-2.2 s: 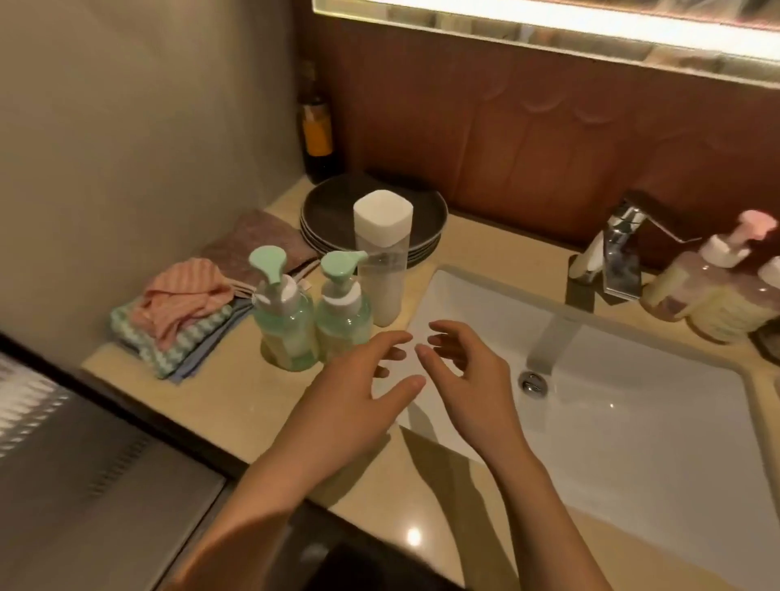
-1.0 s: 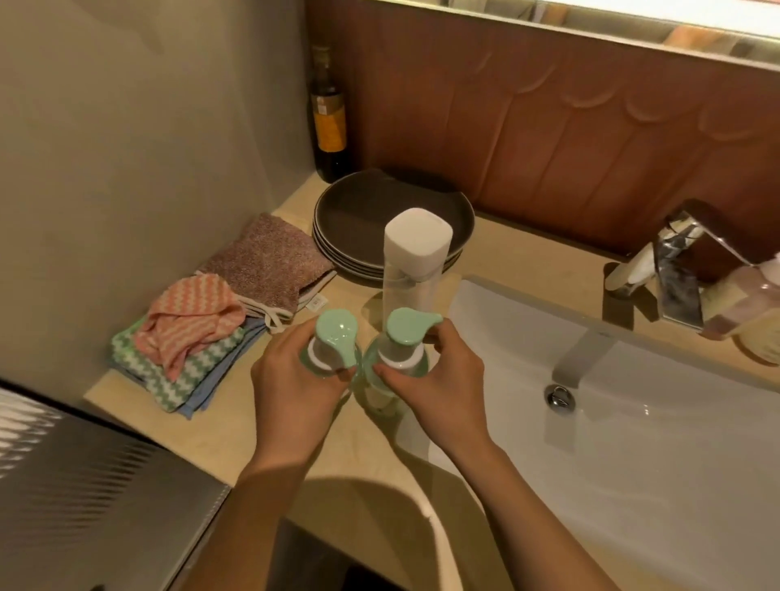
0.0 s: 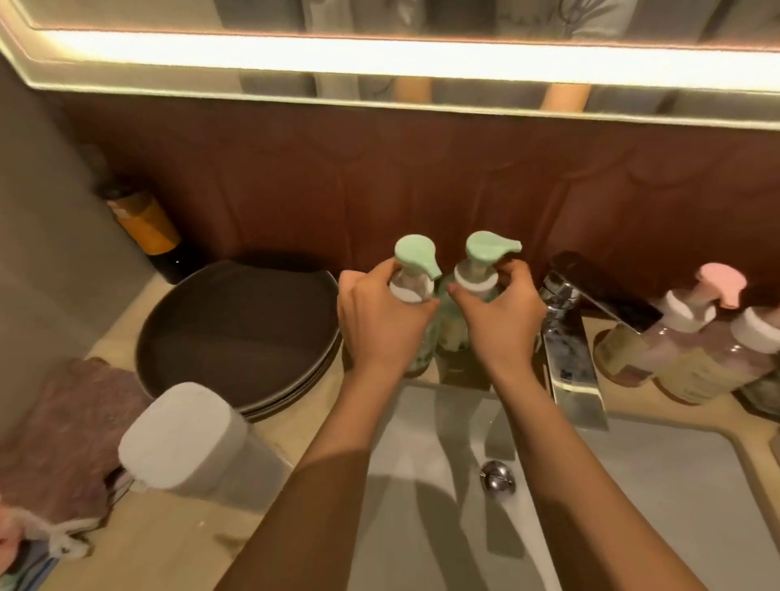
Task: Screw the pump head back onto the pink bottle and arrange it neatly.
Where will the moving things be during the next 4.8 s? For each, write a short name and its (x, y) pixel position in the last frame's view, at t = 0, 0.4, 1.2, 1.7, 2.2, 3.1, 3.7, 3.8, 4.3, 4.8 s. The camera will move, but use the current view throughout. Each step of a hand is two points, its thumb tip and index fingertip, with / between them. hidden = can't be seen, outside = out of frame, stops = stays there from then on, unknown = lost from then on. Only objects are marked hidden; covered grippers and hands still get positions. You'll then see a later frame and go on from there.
green pump soap bottle: (412, 311) (425, 289) (421, 297) stops
tall clear bottle with white cap: (219, 461) (219, 461) (219, 461) (211, 474) (246, 432) (354, 320) (366, 298) (365, 300) (362, 313) (362, 313)
left hand: (438, 292)/(410, 259) (448, 279)/(418, 244) (389, 422)/(390, 409) (215, 506)/(99, 415) (272, 461)/(199, 412) (375, 341)/(332, 295) (389, 341)/(336, 294) (392, 352)/(335, 300) (409, 449)/(386, 404) outside
right hand: (450, 281)/(487, 259) (463, 269)/(490, 259) (422, 360)/(390, 347) (191, 517)/(230, 408) (217, 523)/(261, 428) (341, 374)/(383, 326) (373, 361)/(407, 320) (384, 372)/(420, 335) (438, 454)/(442, 423) outside

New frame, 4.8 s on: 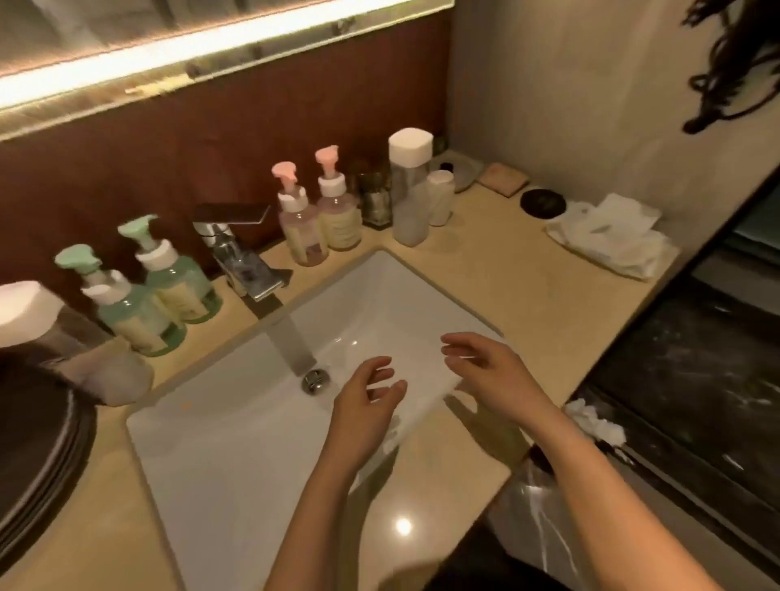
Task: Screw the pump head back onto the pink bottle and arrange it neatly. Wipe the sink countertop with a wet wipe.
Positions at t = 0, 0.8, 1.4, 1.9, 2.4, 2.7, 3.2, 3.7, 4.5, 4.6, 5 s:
white wet wipe: hidden hidden hidden (603, 229) (609, 240) (617, 232) (623, 221) (604, 208) (530, 289) (529, 287) (536, 307)
left hand: (401, 377)/(393, 352) (612, 256)/(605, 243) (615, 241)/(607, 235) (610, 243)/(593, 220) (612, 253)/(597, 224) (608, 262)/(598, 229) (610, 261)/(594, 233) (582, 216)/(590, 214) (526, 318)/(531, 290) (527, 316)/(531, 282) (524, 317)/(534, 295)
right hand: (445, 356)/(436, 338) (644, 260)/(635, 248) (613, 232)/(611, 222) (607, 223)/(605, 227) (609, 243)/(604, 229) (618, 232)/(617, 219) (628, 217)/(623, 206) (624, 208)/(629, 197) (532, 275)/(529, 259) (533, 274)/(526, 260) (550, 311)/(536, 299)

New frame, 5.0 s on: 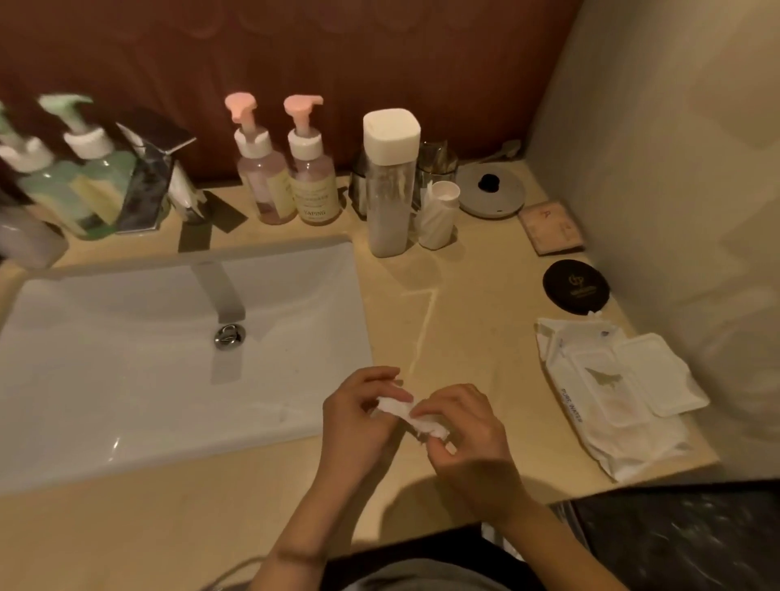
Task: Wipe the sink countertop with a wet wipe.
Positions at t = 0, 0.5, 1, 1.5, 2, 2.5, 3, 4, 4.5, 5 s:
white wet wipe: (412, 416) (415, 397) (422, 445) (407, 359) (399, 316) (421, 310) (394, 336) (405, 307) (385, 294) (428, 357)
left hand: (395, 416)/(414, 402) (389, 402)/(408, 397) (373, 428)/(386, 431) (356, 404)/(375, 405) (349, 413)/(358, 398) (362, 410)/(368, 393) (359, 411)/(368, 397) (377, 400)/(376, 382) (380, 408)/(378, 386) (379, 401)/(375, 387)
right hand: (433, 430)/(412, 408) (435, 402)/(424, 392) (435, 493)/(409, 443) (406, 388)/(393, 361) (401, 343)/(383, 314) (429, 329)/(409, 309) (406, 367)/(383, 341) (420, 345)/(397, 318) (391, 311)/(372, 294) (439, 361)/(420, 361)

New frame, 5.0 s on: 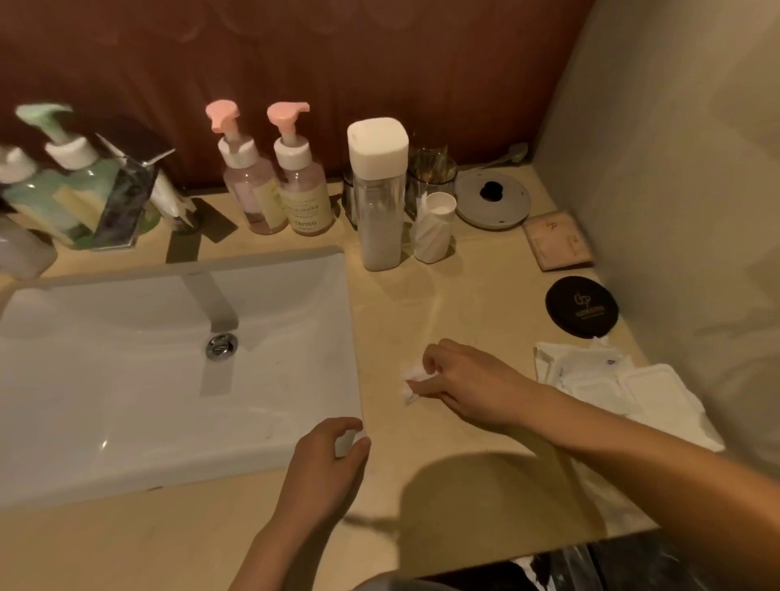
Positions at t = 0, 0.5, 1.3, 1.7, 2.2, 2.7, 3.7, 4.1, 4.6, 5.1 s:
white wet wipe: (417, 381) (497, 278) (521, 272) (474, 307) (429, 402) (406, 377) (351, 499) (533, 474) (303, 459) (155, 566)
left hand: (363, 429)/(360, 412) (363, 428)/(361, 410) (361, 430)/(361, 413) (362, 433)/(363, 415) (336, 443)/(346, 428) (298, 477)/(310, 463) (277, 522)/(277, 482) (259, 528)/(267, 490) (115, 505)/(140, 472) (115, 524)/(147, 488)
right hand: (428, 387)/(408, 385) (513, 290)/(509, 276) (536, 288)/(525, 276) (478, 319)/(473, 310) (411, 442)/(416, 409) (412, 411)/(404, 391) (365, 584)/(342, 537) (519, 509)/(510, 469) (271, 491)/(284, 450) outside/(147, 561)

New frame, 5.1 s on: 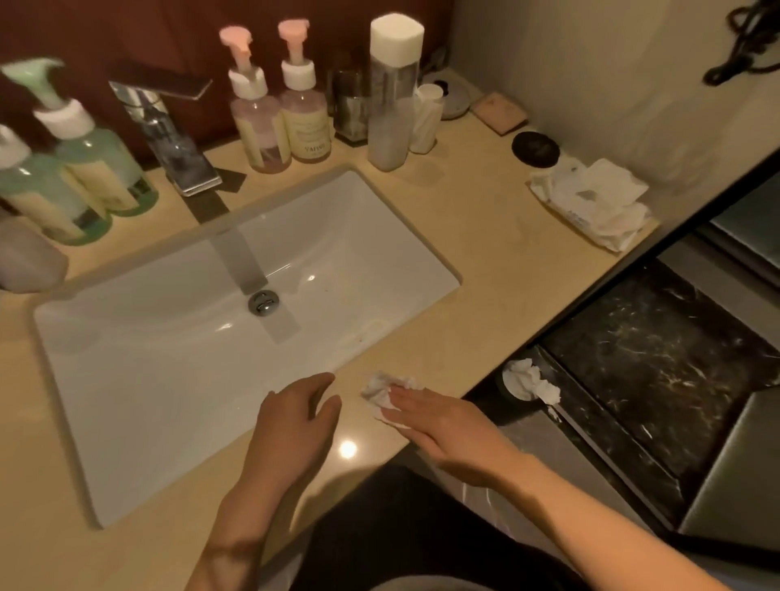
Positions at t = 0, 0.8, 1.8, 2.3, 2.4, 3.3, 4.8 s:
white wet wipe: (388, 396) (510, 289) (405, 405) (326, 443) (272, 521) (242, 524) (303, 400)
left hand: (335, 394)/(333, 370) (342, 391)/(336, 370) (261, 471)/(273, 448) (191, 535)/(201, 508) (180, 535)/(192, 507) (154, 513)/(160, 483) (113, 529)/(132, 498)
right hand: (400, 423)/(375, 402) (528, 293)/(519, 283) (397, 430)/(394, 412) (300, 466)/(307, 448) (258, 552)/(256, 532) (238, 561)/(231, 548) (283, 421)/(289, 408)

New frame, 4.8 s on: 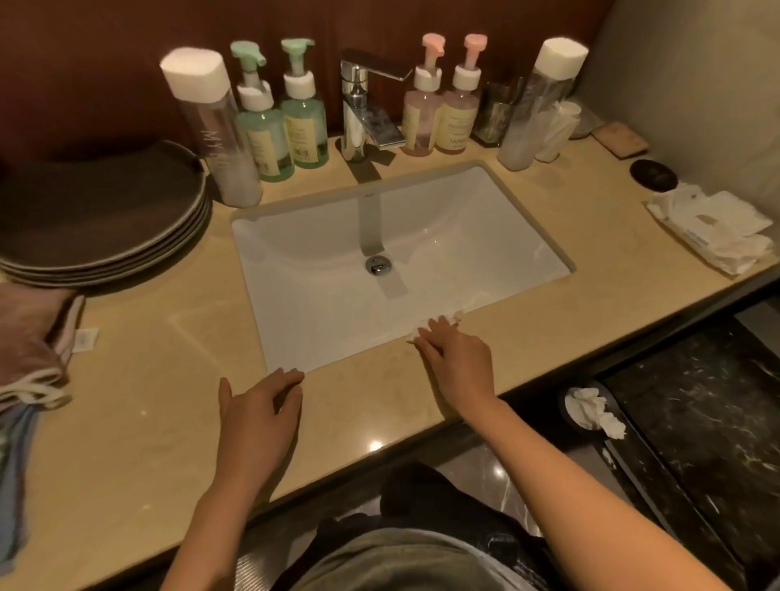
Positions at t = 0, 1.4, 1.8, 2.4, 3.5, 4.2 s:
white wet wipe: (435, 328) (192, 451) (199, 464) (176, 422) (154, 437) (195, 291)
left hand: (292, 379)/(302, 364) outside outside (12, 553)/outside (2, 558)/outside (2, 552)/outside
right hand: (418, 340)/(419, 334) (224, 460)/(209, 464) (215, 447)/(197, 453) (216, 448)/(178, 452) (200, 454)/(173, 460) (209, 314)/(187, 308)

